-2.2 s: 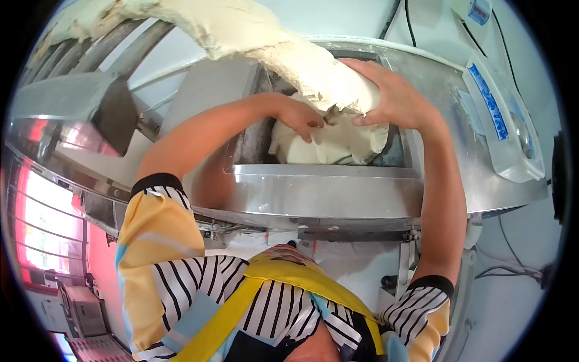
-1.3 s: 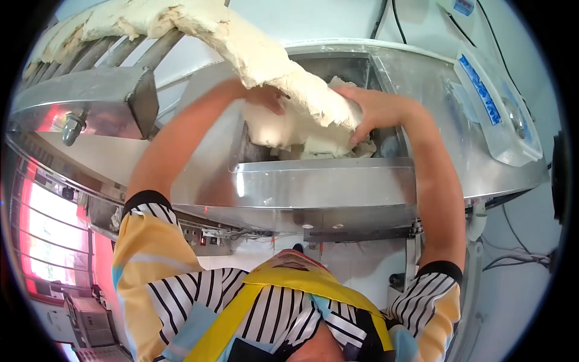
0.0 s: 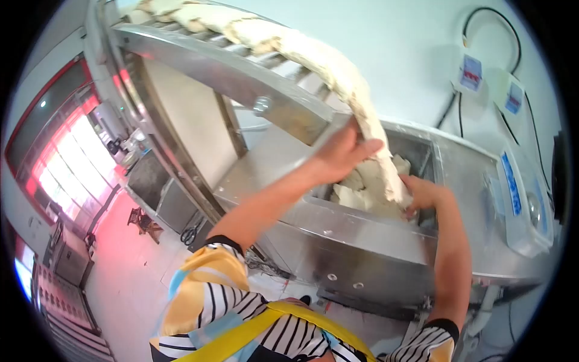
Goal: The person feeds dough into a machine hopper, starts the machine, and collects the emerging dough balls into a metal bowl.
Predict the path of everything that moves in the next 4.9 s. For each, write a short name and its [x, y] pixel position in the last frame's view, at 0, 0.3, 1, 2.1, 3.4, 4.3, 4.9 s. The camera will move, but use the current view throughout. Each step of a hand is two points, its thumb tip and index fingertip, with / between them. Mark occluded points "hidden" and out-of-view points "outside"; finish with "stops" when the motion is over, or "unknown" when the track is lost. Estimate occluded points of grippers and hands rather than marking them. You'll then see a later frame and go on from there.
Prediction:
long strip of pale dough: [348, 81] [344, 78] [348, 89] [348, 132] [355, 158] [344, 159] [360, 135]
left hand: [380, 145]/[372, 122] [384, 166]/[380, 139] [378, 157]/[375, 128] [347, 162]/[342, 131] [358, 167]/[352, 132] [343, 180]/[329, 133] [362, 167]/[357, 139]
right hand: [408, 217]/[398, 181] [410, 223]/[401, 192] [415, 224]/[405, 194] [407, 212]/[404, 192] [391, 221]/[397, 207] [395, 219]/[397, 202] [413, 218]/[414, 203]

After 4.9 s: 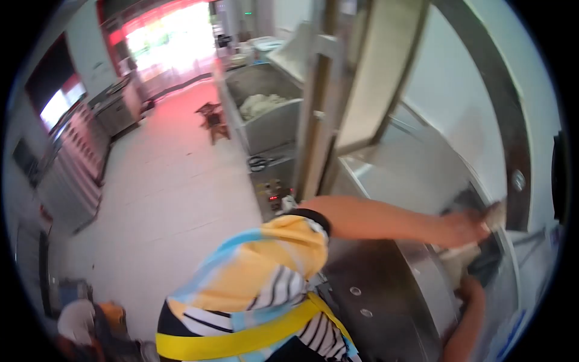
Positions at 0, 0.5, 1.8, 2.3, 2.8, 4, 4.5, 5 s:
long strip of pale dough: [493, 217] [503, 159] [524, 163] [510, 187] [514, 235] [477, 199] [483, 211] [506, 218]
left hand: [476, 242]/[489, 217] [457, 190]/[456, 166] [487, 208]/[492, 190] [484, 258]/[496, 223] [515, 241]/[514, 224] [452, 225]/[449, 214] [455, 246]/[454, 230] [497, 244]/[507, 211]
right hand: [452, 297]/[461, 286] [456, 289]/[464, 274] [471, 287]/[477, 273] [465, 290]/[472, 280] [458, 280]/[465, 267] [452, 290]/[459, 284] [448, 291]/[455, 283] [453, 301]/[456, 294]

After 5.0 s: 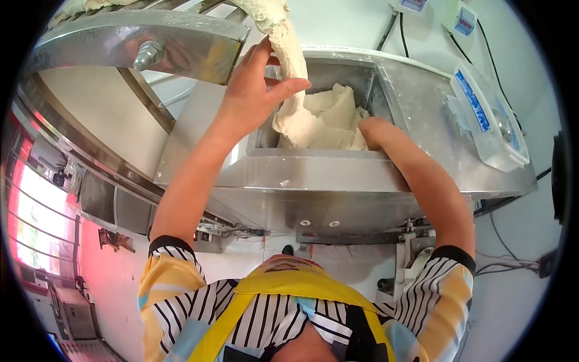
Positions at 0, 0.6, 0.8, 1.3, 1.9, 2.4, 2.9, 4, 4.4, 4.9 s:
long strip of pale dough: [288, 50] [294, 24] [269, 23] [277, 53] [276, 70] [276, 70] [276, 70] [299, 44] [333, 30] [324, 41]
left hand: [307, 79]/[287, 44] [324, 62]/[307, 47] [300, 60]/[273, 30] [273, 55]/[273, 44] [242, 135]/[221, 101] [227, 144]/[223, 120] [235, 123]/[227, 93] [318, 97]/[322, 84] [275, 106]/[285, 98] [328, 133]/[334, 125]
right hand: [374, 144]/[370, 137] [375, 149]/[374, 141] [372, 151]/[372, 141] [370, 89]/[368, 86] [408, 36]/[412, 30] [348, 89]/[343, 79] [420, 76]/[421, 76] [297, 67]/[302, 6] [358, 50]/[348, 4] [357, 65]/[341, 25]

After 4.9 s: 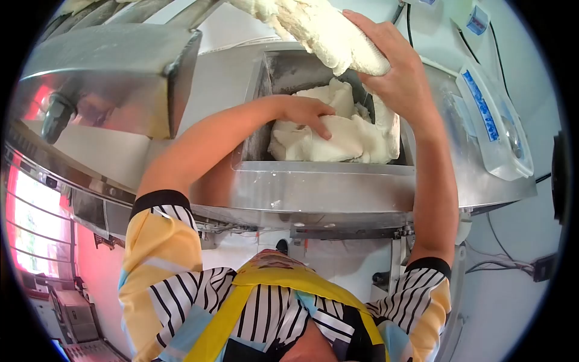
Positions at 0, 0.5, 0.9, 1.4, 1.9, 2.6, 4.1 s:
long strip of pale dough: [326, 34] [323, 33] [311, 36] [295, 45] [286, 52] [285, 56] [250, 55]
left hand: [326, 141]/[332, 129] [314, 90]/[309, 64] [309, 109]/[320, 79] [267, 82]/[275, 40] [298, 59]/[270, 40] [284, 104]/[285, 94] [320, 101]/[327, 77]
right hand: [366, 68]/[350, 17] [377, 56]/[356, 24] [380, 76]/[352, 40] [348, 126]/[328, 73] [358, 122]/[350, 99] [366, 135]/[365, 121] [375, 125]/[370, 120]

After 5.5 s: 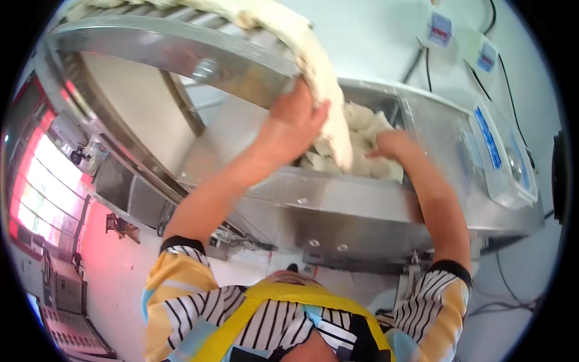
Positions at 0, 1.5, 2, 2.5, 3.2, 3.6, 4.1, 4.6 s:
long strip of pale dough: [317, 68] [313, 84] [316, 84] [303, 76] stops
left hand: [328, 104]/[309, 84] [313, 93]/[301, 83] [331, 85]/[309, 77] [313, 129]/[290, 97] [349, 201]/[345, 173] [386, 214]/[389, 195] [386, 211]/[384, 193] [318, 357]/[326, 352]
right hand: [370, 157]/[384, 150] [394, 146]/[392, 127] [430, 205]/[439, 192] [448, 200]/[447, 199] [443, 258]/[438, 255] [463, 236]/[459, 235] [392, 317]/[385, 315] outside

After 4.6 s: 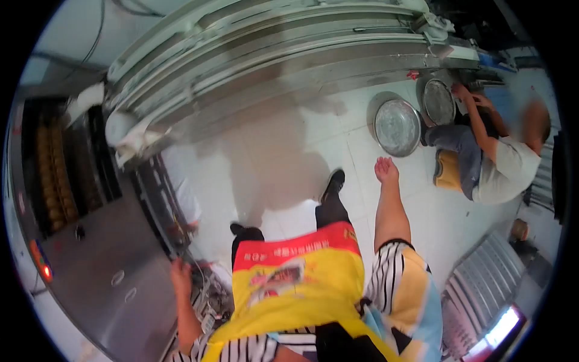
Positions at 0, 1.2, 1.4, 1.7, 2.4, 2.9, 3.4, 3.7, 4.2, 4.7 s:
floury metal bowl: [398, 128] [269, 189] [239, 194] [189, 186] [176, 185] [161, 164] [136, 164] [129, 162] [123, 161] [118, 163]
left hand: [187, 267]/[179, 260] [196, 216]/[208, 219] [184, 249]/[191, 245] [155, 246]/[160, 240] [125, 236]/[131, 231] [104, 224]/[110, 219] [87, 201]/[93, 197] [85, 198]/[91, 195] [83, 194]/[87, 191] [79, 190]/[82, 188]
right hand: [390, 156]/[385, 157] [293, 186]/[292, 180] [236, 175]/[236, 169] [163, 138]/[166, 147] [122, 157]/[127, 164] [110, 152]/[114, 159] [111, 149]/[114, 155] [113, 155]/[114, 163] [110, 154]/[112, 161] [95, 145]/[100, 150]

